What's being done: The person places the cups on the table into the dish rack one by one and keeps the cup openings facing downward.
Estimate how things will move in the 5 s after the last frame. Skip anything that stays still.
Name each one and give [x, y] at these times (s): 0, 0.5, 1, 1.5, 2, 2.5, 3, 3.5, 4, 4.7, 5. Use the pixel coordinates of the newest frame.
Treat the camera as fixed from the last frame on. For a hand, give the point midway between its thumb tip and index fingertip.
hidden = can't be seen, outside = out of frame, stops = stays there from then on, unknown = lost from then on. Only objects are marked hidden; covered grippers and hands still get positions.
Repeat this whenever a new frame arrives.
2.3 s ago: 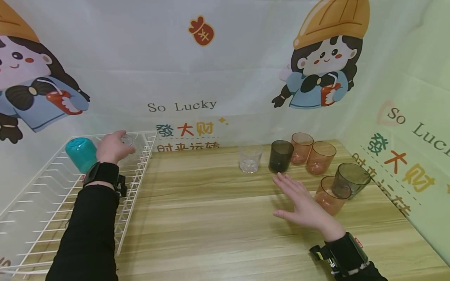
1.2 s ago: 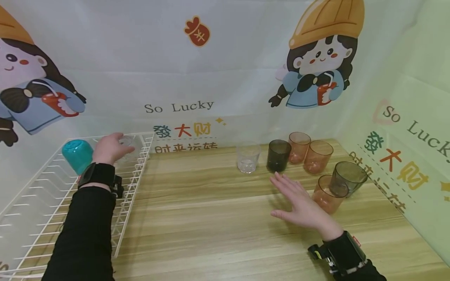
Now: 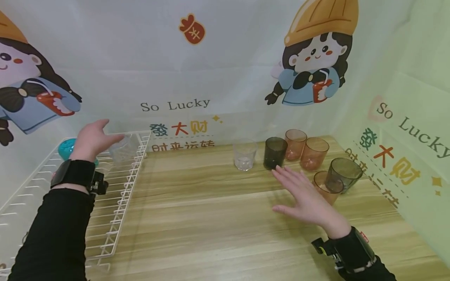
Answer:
translucent pink cup: [327, 187] [327, 187] [327, 187] [327, 187] [327, 187] [321, 191] [321, 190] [314, 192] [295, 190] [268, 179] [258, 173]
left hand: [120, 127] [122, 122] [131, 121] unknown
right hand: [265, 186] [269, 184] [278, 182] [288, 181] [297, 181] [304, 187] [306, 189] [303, 189] [288, 187] [267, 179] [259, 176]

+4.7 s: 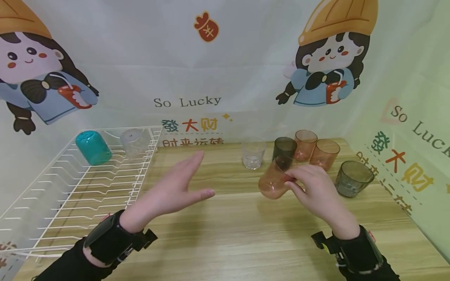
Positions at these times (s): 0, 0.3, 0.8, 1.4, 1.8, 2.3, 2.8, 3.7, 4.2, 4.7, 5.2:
translucent pink cup: [277, 178] [267, 172] [257, 166] [249, 159] [243, 156] [241, 156] [239, 157] [224, 151] [210, 147] [194, 143] [171, 138]
left hand: [205, 168] [210, 168] [215, 167] [221, 163] [222, 159] [224, 158] [221, 157] [207, 151] [194, 147] [179, 142] [158, 135]
right hand: [275, 178] [267, 176] [261, 171] [257, 166] [253, 164] [252, 164] [254, 162] [263, 157] [271, 158] [273, 163] [281, 167]

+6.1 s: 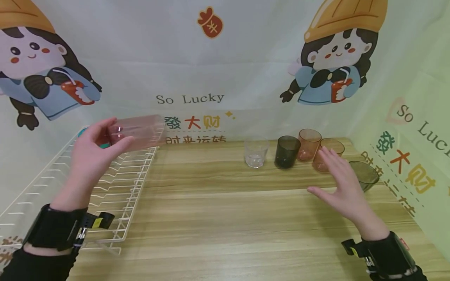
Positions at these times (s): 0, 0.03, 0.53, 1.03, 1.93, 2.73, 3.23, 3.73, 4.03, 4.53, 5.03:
translucent pink cup: [137, 133] [136, 134] [122, 136] [111, 141] hidden [81, 160] stops
left hand: [127, 129] [126, 129] [115, 130] [108, 135] unknown
right hand: [301, 169] [301, 169] [308, 169] [315, 167] [320, 167] stops

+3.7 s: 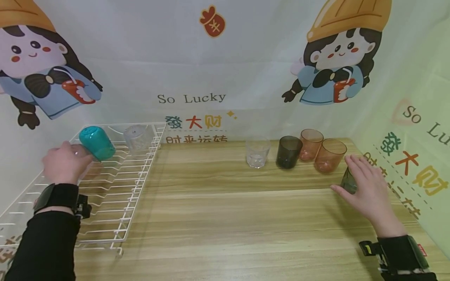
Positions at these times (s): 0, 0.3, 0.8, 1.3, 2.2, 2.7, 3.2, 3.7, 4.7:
large faceted gray-green glass: [359, 180] [359, 180] [359, 180] [359, 180] [359, 180] [359, 180] [358, 181] [359, 180] [344, 180]
left hand: [87, 154] [91, 152] [92, 150] [89, 148] [95, 138] [102, 134] [113, 134] [122, 133] [135, 133]
right hand: [324, 169] [325, 169] [325, 169] [326, 169] [333, 174] [334, 176] [337, 176] [338, 175] [325, 177]

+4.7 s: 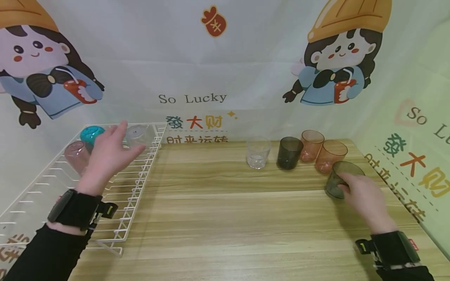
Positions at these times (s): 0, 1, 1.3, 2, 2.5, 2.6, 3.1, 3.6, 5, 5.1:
large faceted gray-green glass: [345, 180] [311, 170] [301, 167] [277, 159] [267, 154] [265, 154] [260, 155] [258, 155] [255, 155] [253, 155]
left hand: [136, 133] [166, 132] [178, 132] [211, 143] [227, 153] [228, 154] [235, 157] stops
right hand: [325, 178] [297, 172] [290, 171] [275, 164] [267, 162] [265, 162] [262, 163] stops

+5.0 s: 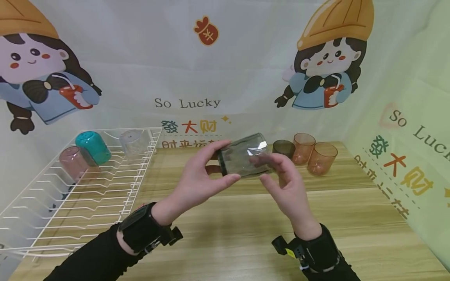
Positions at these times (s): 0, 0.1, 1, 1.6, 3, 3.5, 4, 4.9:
large faceted gray-green glass: [244, 155] [242, 155] [232, 153] [206, 140] [172, 138] [159, 140] [146, 140] [126, 144]
left hand: [229, 158] [228, 158] [216, 155] [193, 142] [164, 137] [152, 138] [140, 138] [122, 140]
right hand: [252, 164] [253, 163] [255, 164] [261, 164] [268, 165] [275, 166] [278, 166] [281, 163]

